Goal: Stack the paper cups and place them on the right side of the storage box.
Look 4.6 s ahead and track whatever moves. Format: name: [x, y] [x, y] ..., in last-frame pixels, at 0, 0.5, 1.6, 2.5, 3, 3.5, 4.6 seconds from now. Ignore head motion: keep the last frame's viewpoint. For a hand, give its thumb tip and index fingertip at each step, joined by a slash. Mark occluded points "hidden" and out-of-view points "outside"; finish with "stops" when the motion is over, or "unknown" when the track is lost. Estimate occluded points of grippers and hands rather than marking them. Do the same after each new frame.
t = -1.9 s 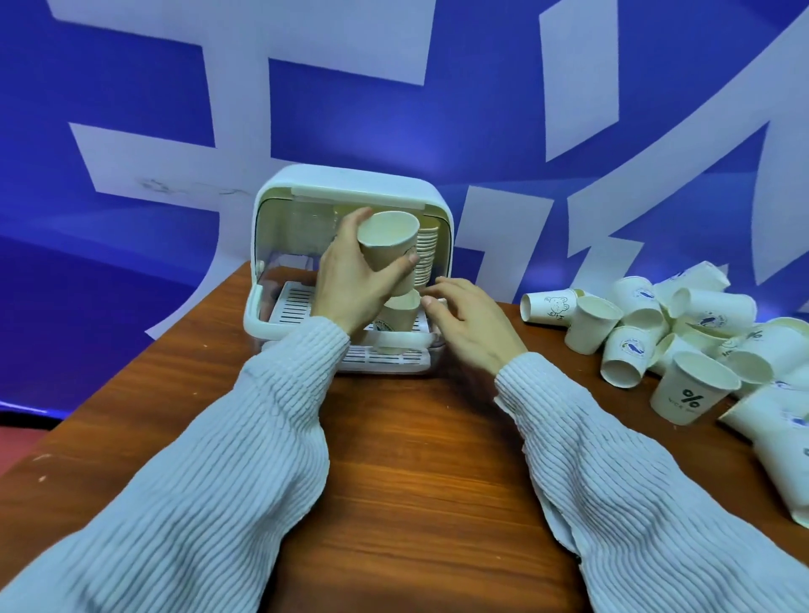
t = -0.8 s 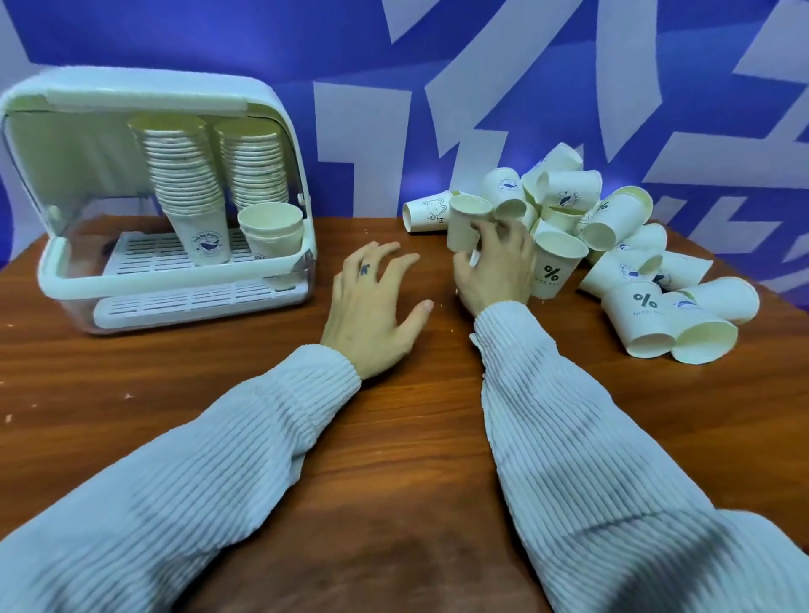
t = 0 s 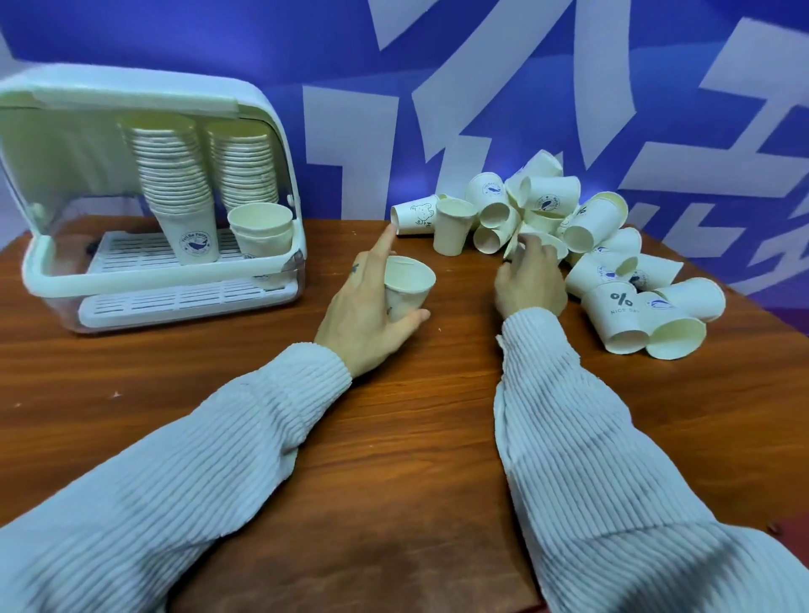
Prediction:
paper cup with blue logo: [406, 284] [196, 171] [266, 204] [255, 215] [255, 215] hidden hidden
paper cup with percent sign: [541, 249] [309, 157] hidden hidden hidden hidden hidden
paper cup with blue logo: [489, 198] [489, 198] [489, 198] [367, 240] [353, 279] [289, 211] [148, 151]
white printed paper cup: [453, 225] [453, 225] [453, 225] [453, 225] [402, 240] [391, 203] [251, 220]
left hand: [428, 313]/[391, 225] [243, 177]/[159, 116] [292, 209]/[247, 192] [368, 295]/[350, 227] [368, 297]/[351, 224] [309, 214]/[263, 152] [183, 143]/[116, 117]
right hand: [513, 263]/[522, 240] [336, 170]/[334, 177] [336, 224]/[352, 191] [390, 241]/[384, 243] [420, 250]/[429, 212] [378, 210]/[409, 170] [246, 246]/[263, 235]

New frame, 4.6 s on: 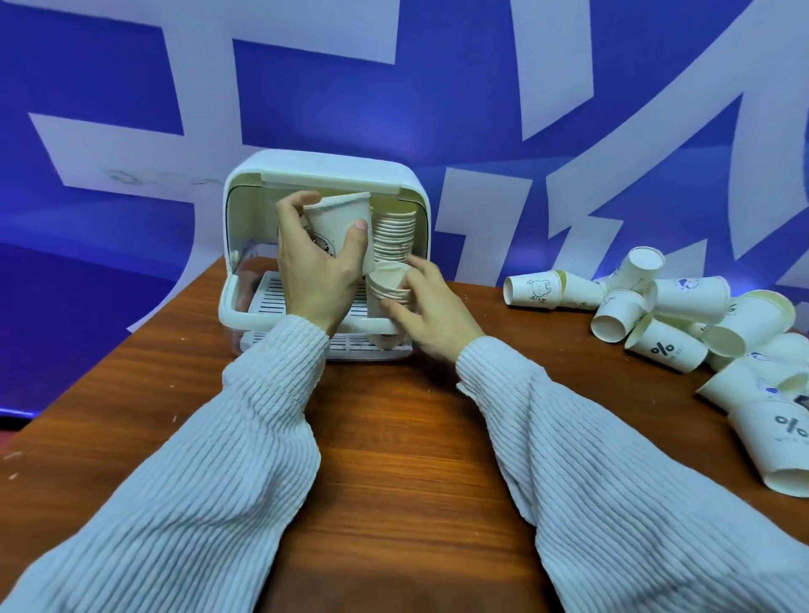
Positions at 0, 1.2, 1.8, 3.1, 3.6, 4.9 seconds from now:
paper cup with blue logo: [339, 227] [403, 275] [404, 276] [404, 276] hidden hidden
paper cup with cartoon drawing: [532, 289] [532, 289] [523, 297] [529, 339] [354, 223] [406, 273]
paper cup with percent sign: [666, 344] [666, 344] [666, 344] [616, 331] [444, 229] hidden
left hand: [361, 221]/[318, 198] [412, 280]/[393, 259] [414, 279]/[393, 246] [526, 374]/[514, 300] [392, 230]/[318, 186] [419, 276]/[394, 249]
right hand: [382, 304]/[396, 295] [426, 298]/[445, 248] [523, 311]/[527, 279] [592, 330]/[620, 296] [458, 246]/[456, 257] [408, 313]/[430, 237]

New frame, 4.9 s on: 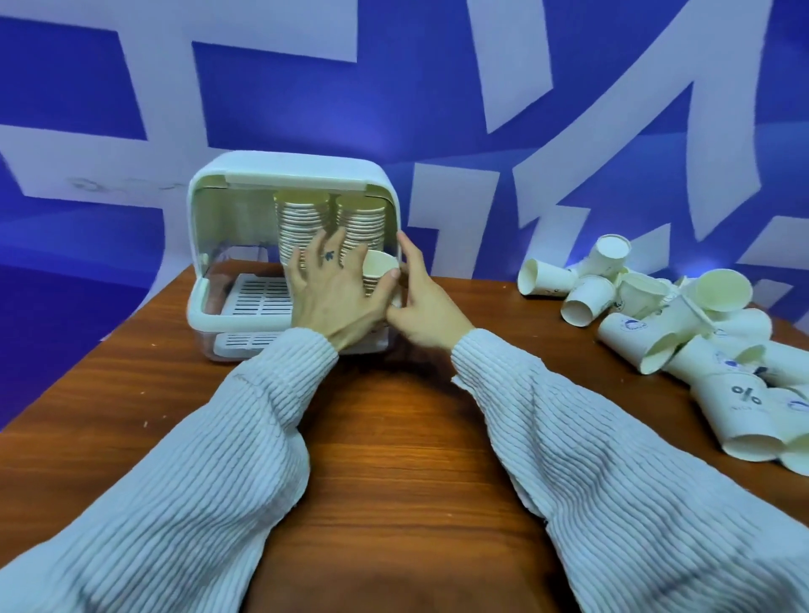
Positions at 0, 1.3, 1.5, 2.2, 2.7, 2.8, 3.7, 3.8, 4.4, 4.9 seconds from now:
paper cup with percent sign: [738, 413] [745, 415] [740, 403] [378, 241] [289, 219] [293, 214] [375, 258] stops
paper cup with blue logo: [791, 430] outside outside [469, 258] [355, 263] [357, 265] hidden hidden hidden hidden
dented paper cup with blue logo: [705, 361] [705, 361] [705, 361] hidden hidden hidden hidden [503, 340] [508, 337] [504, 345]
left hand: [389, 270]/[366, 246] [762, 432]/[711, 385] [775, 454]/[714, 353] [412, 237]/[342, 191] [314, 221]/[259, 187] [320, 217]/[264, 180] [400, 266]/[376, 240] [429, 289]/[418, 249] [527, 366]/[516, 315] [528, 363]/[514, 308]
right hand: [382, 308]/[399, 232] outside/[786, 422] outside/[800, 415] [504, 239]/[495, 238] [385, 258]/[375, 255] [386, 262]/[378, 257] [472, 296]/[484, 283] [485, 323]/[490, 307] [579, 301]/[566, 305] [553, 313]/[575, 305]

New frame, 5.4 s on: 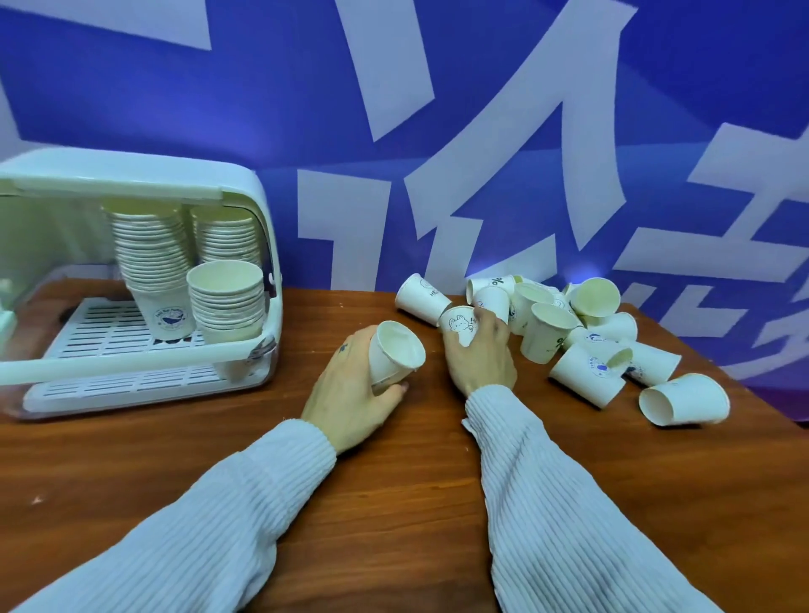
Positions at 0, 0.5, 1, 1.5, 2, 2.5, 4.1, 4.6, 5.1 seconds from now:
dented paper cup with blue logo: [394, 354] [389, 345] [182, 245] [80, 219] [170, 229] [212, 277] [212, 282] hidden hidden
paper cup with rabbit drawing: [460, 325] [446, 326] [300, 227] [209, 251] hidden hidden hidden hidden hidden
paper cup with hello print: [422, 300] [422, 300] [422, 300] [422, 300] [422, 300] [422, 300] [403, 355] [90, 195] [110, 228]
paper cup with blue logo: [588, 373] [588, 373] [588, 373] [588, 373] [588, 373] [588, 373] [570, 373] [164, 220] [143, 275]
left hand: [406, 383]/[388, 326] [406, 373]/[371, 303] [231, 255]/[137, 208] [137, 217]/[37, 190] [197, 234]/[93, 175] [214, 273]/[213, 264] [420, 341]/[382, 297] [121, 167]/[46, 174] [131, 191]/[89, 185]
right hand: [453, 329]/[477, 310] [447, 331]/[474, 282] [284, 253]/[315, 202] [203, 269]/[221, 253] [194, 325]/[251, 253] [208, 326]/[268, 256] [541, 364]/[568, 336] [242, 229]/[250, 241] [185, 312]/[213, 294]

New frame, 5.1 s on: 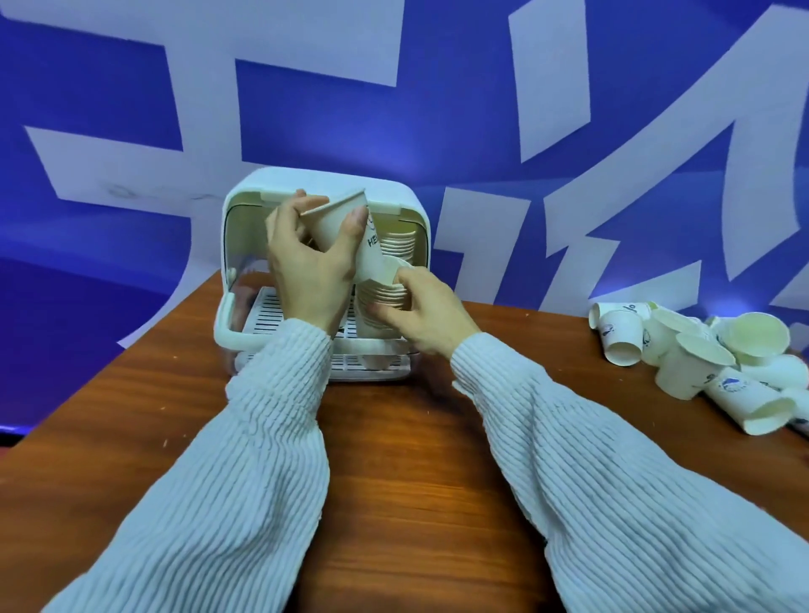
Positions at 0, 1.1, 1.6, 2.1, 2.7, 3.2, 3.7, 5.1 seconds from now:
paper cup with hello print: [346, 235] [399, 272] hidden hidden hidden hidden hidden hidden
white paper cup with black print: outside outside outside [800, 451] [704, 421] [549, 287] [323, 202] [381, 255]
paper cup with blue logo: [748, 401] [748, 401] [748, 401] [748, 401] [762, 398] [561, 284] [381, 261] hidden
left hand: [362, 206]/[329, 200] [597, 351]/[589, 330] [721, 469]/[716, 430] [733, 478]/[701, 400] [673, 437]/[640, 357] [539, 279]/[472, 231] [336, 190]/[290, 171] [537, 320]/[526, 281]
right hand: [366, 307]/[386, 294] [534, 375]/[553, 326] outside outside [761, 414]/[749, 399] [589, 300]/[587, 287] [405, 269]/[375, 262] [511, 332]/[513, 305]

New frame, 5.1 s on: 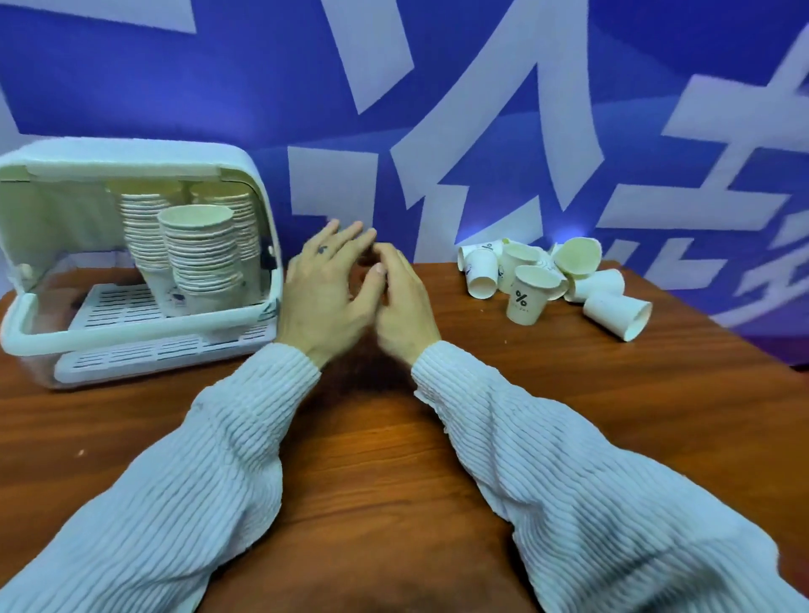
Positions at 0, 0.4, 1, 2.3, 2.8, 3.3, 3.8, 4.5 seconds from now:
paper cup with blue logo: [617, 315] [593, 309] [550, 300] [305, 231] [41, 160] [138, 157] [190, 221] hidden
paper cup with percent sign: [532, 294] [532, 294] hidden [388, 211] [188, 210] hidden hidden hidden
stack of nested paper cups: [206, 265] [206, 265] [206, 265] [206, 265] [206, 265] [206, 265] [229, 273] [98, 245]
left hand: [374, 263]/[367, 229] [544, 322]/[529, 286] [547, 356]/[511, 281] [350, 244]/[290, 204] [77, 151]/[40, 140] [198, 185]/[119, 125] [211, 215]/[203, 197] [121, 246]/[19, 211]

